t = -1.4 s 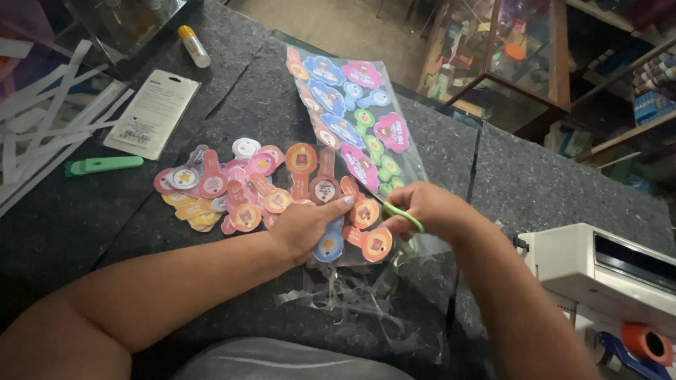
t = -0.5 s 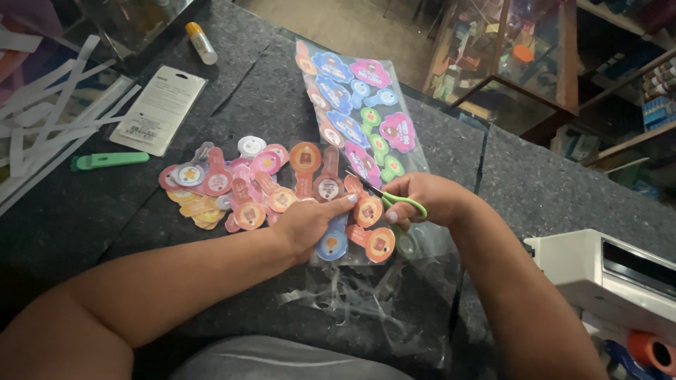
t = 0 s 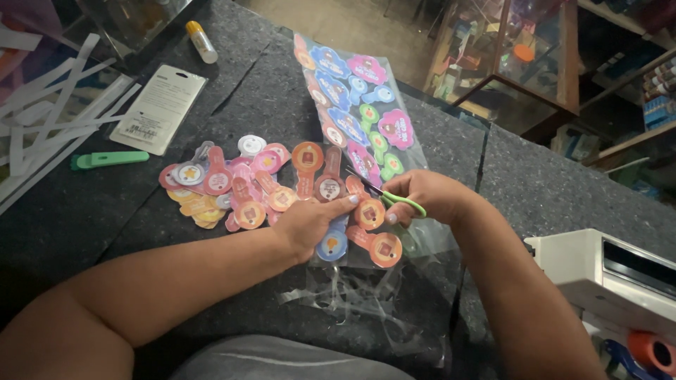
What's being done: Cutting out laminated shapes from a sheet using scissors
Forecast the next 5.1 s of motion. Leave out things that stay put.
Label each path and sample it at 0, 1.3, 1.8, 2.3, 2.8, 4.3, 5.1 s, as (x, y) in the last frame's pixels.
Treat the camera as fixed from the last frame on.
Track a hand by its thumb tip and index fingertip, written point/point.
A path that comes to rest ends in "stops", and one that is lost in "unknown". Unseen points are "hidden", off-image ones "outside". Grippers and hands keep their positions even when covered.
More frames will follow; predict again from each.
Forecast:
green-handled scissors: (387, 195) (382, 198) (380, 189) (394, 180) (383, 197) (394, 206) (385, 199)
large laminated sheet of colorful shapes: (365, 125) (375, 137) (377, 138) (386, 124) (372, 128) (369, 157) (367, 154)
small laminated piece with blue, brown and orange tags: (334, 197) (342, 206) (343, 210) (344, 189) (332, 198) (332, 209) (342, 211)
orange laminated tag: (380, 247) (378, 256) (383, 263) (372, 236) (346, 239) (336, 250) (348, 266)
left hand: (355, 201)/(343, 217) (348, 215)/(363, 202) (351, 219)/(367, 212) (355, 176)/(357, 166) (345, 175)/(343, 162) (350, 182)/(352, 175) (356, 180)/(353, 168)
right hand: (388, 226)/(378, 209) (366, 219)/(375, 211) (366, 214)/(373, 201) (383, 207)/(382, 185) (371, 225)/(375, 202) (404, 249)/(385, 220) (388, 233)/(379, 210)

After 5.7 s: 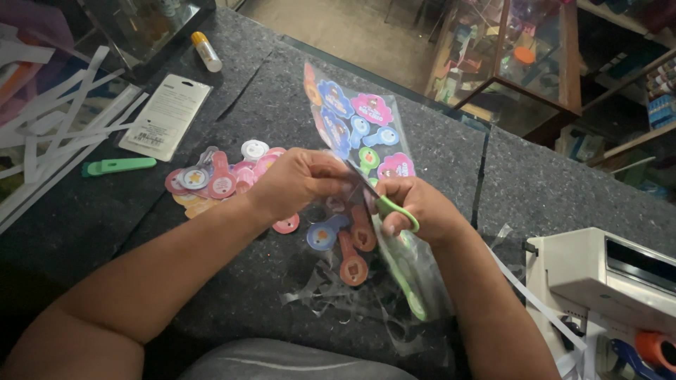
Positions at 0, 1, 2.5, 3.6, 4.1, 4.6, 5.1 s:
green-handled scissors: (383, 199) (404, 226) (412, 218) (431, 215) (425, 216) (436, 215) (466, 205)
small laminated piece with blue, brown and orange tags: (343, 213) (339, 214) (385, 174) (383, 194) (374, 194) (379, 194) (401, 189)
orange laminated tag: (352, 265) (376, 266) (357, 237) (336, 241) (318, 235) (326, 239) (357, 236)
left hand: (357, 189)/(356, 176) (336, 147)/(336, 158) (334, 169)/(359, 160) (353, 224)/(354, 215) (367, 208)/(358, 200) (357, 205)/(358, 195) (352, 223)/(359, 217)
right hand: (381, 233)/(376, 209) (373, 236)/(391, 194) (381, 217)/(407, 196) (395, 210)/(428, 190) (392, 215)/(422, 195) (403, 211)/(432, 190) (433, 199)/(465, 181)

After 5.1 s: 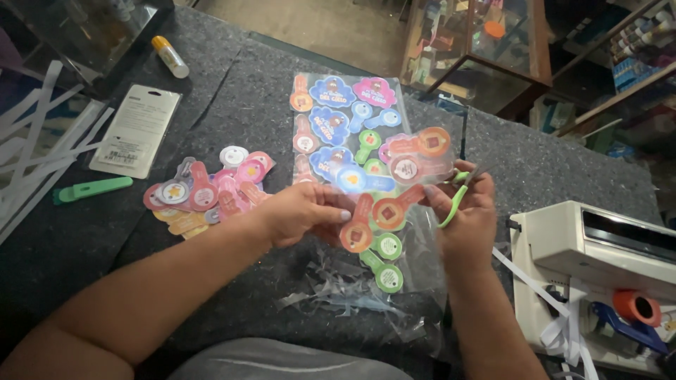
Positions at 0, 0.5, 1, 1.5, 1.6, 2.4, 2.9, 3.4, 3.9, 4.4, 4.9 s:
green-handled scissors: (461, 191) (399, 222) (371, 229) (371, 229) (371, 229) (371, 227) (373, 227) (375, 228) stops
small laminated piece with blue, brown and orange tags: (396, 180) (349, 122) (346, 132) (341, 125) (341, 124) (345, 122) (349, 126) (353, 124) (358, 128) (360, 134) (362, 137)
orange laminated tag: (357, 231) (351, 185) (355, 191) (354, 188) (354, 189) (353, 186) (355, 191) (352, 187) (349, 189) (345, 190) (343, 192)
left hand: (351, 219)/(356, 212) (339, 189)/(340, 162) (348, 202)/(346, 165) (348, 200)/(346, 162) (347, 200)/(345, 162) (344, 197)/(342, 158) (347, 203)/(346, 161) (342, 200)/(346, 158) (340, 199)/(348, 156) (336, 200)/(349, 158) (333, 201)/(344, 161)
right hand: (429, 188)/(458, 167) (372, 238)/(380, 214) (343, 239)/(351, 219) (345, 243)/(355, 231) (345, 242)/(355, 231) (348, 244)/(357, 234) (350, 243)/(360, 231) (348, 249)/(361, 237) (350, 254)/(362, 243) (356, 259)/(367, 247) (355, 262)/(367, 249)

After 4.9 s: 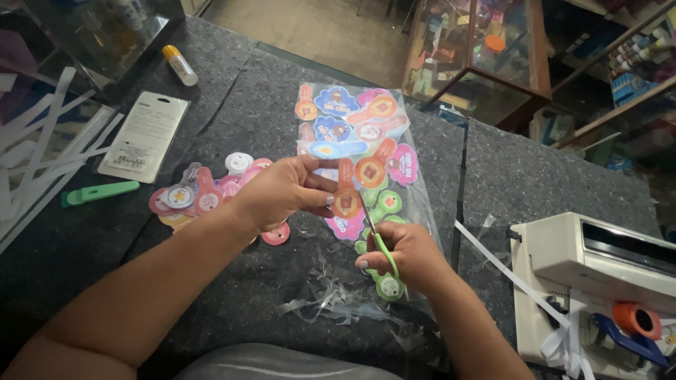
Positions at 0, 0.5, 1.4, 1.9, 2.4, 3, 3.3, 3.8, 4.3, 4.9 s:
small laminated piece with blue, brown and orange tags: (365, 142) (365, 148) (373, 165) (375, 168) (373, 155) (375, 157) (379, 163) (381, 165) (380, 166) (371, 158)
orange laminated tag: (346, 196) (342, 200) (347, 216) (346, 218) (361, 214) (359, 214) (355, 218) (356, 225) stops
left hand: (336, 204)/(347, 165) (331, 204)/(346, 169) (336, 219)/(354, 183) (335, 221)/(353, 186) (356, 223)/(368, 182) (349, 223)/(362, 179) (344, 227)/(361, 183) (345, 230)/(364, 192) (349, 228)/(368, 189) (357, 204)/(362, 194)
right hand: (357, 265)/(369, 253) (360, 268)/(372, 256) (358, 275)/(359, 249) (359, 275)/(364, 252) (348, 262)/(349, 224) (358, 266)/(365, 242) (367, 273)/(371, 250) (365, 274)/(365, 246) (357, 271)/(362, 244) (350, 265)/(358, 240)

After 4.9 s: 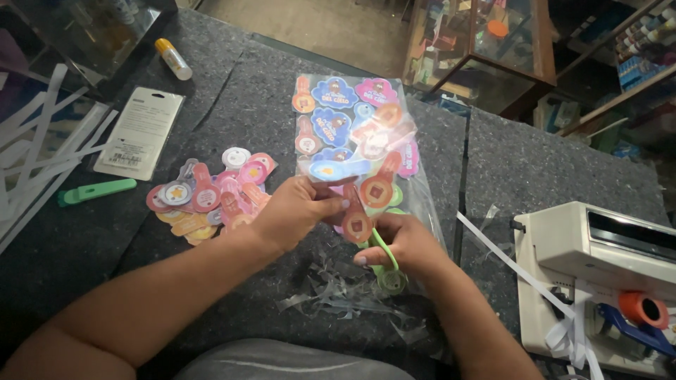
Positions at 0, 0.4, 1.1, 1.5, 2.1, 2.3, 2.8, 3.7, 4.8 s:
small laminated piece with blue, brown and orange tags: (369, 152) (364, 152) (349, 148) (346, 150) (359, 150) (361, 150) (363, 154) (366, 157) (368, 160)
left hand: (355, 199)/(360, 189) (357, 201)/(359, 188) (354, 202)/(355, 203) (348, 207)/(349, 189) (348, 209)/(349, 189) (350, 208)/(352, 191) (356, 214)/(357, 197) (355, 214)/(357, 201) (353, 218)/(353, 209)
right hand: (349, 262)/(357, 236) (350, 258)/(357, 235) (339, 249)/(355, 233) (336, 250)/(352, 233) (350, 255)/(362, 235) (350, 254)/(359, 233) (353, 256)/(362, 236) (359, 260)/(367, 236) (361, 265)/(366, 234)

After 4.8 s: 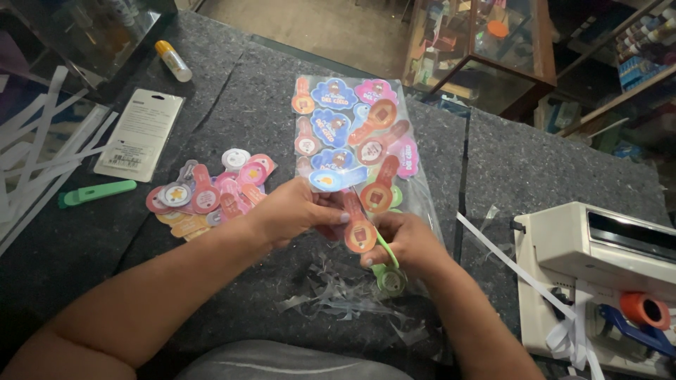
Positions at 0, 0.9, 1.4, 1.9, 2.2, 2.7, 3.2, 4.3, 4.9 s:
green-handled scissors: (380, 237) (380, 254) (370, 231) (367, 233) (369, 232) (366, 229) (366, 230) (371, 230) (376, 226)
small laminated piece with blue, brown and orange tags: (367, 161) (358, 158) (352, 163) (374, 185) (374, 187) (374, 186) (375, 186) (361, 174) (352, 175)
orange laminated tag: (358, 229) (366, 226) (338, 222) (339, 229) (336, 231) (340, 229) (338, 230) (331, 226) (326, 224)
left hand: (351, 219)/(351, 211) (355, 220)/(352, 215) (330, 210)/(343, 190) (332, 216)/(352, 187) (330, 217)/(348, 191) (334, 215)/(348, 192) (336, 219)/(351, 194) (329, 213)/(347, 186) (320, 206)/(339, 193)
right hand: (360, 267)/(365, 236) (342, 265)/(357, 237) (351, 263)/(357, 235) (351, 264)/(352, 246) (356, 269)/(359, 244) (335, 262)/(344, 236) (336, 261)/(346, 236) (353, 262)/(361, 243) (359, 258)/(368, 243)

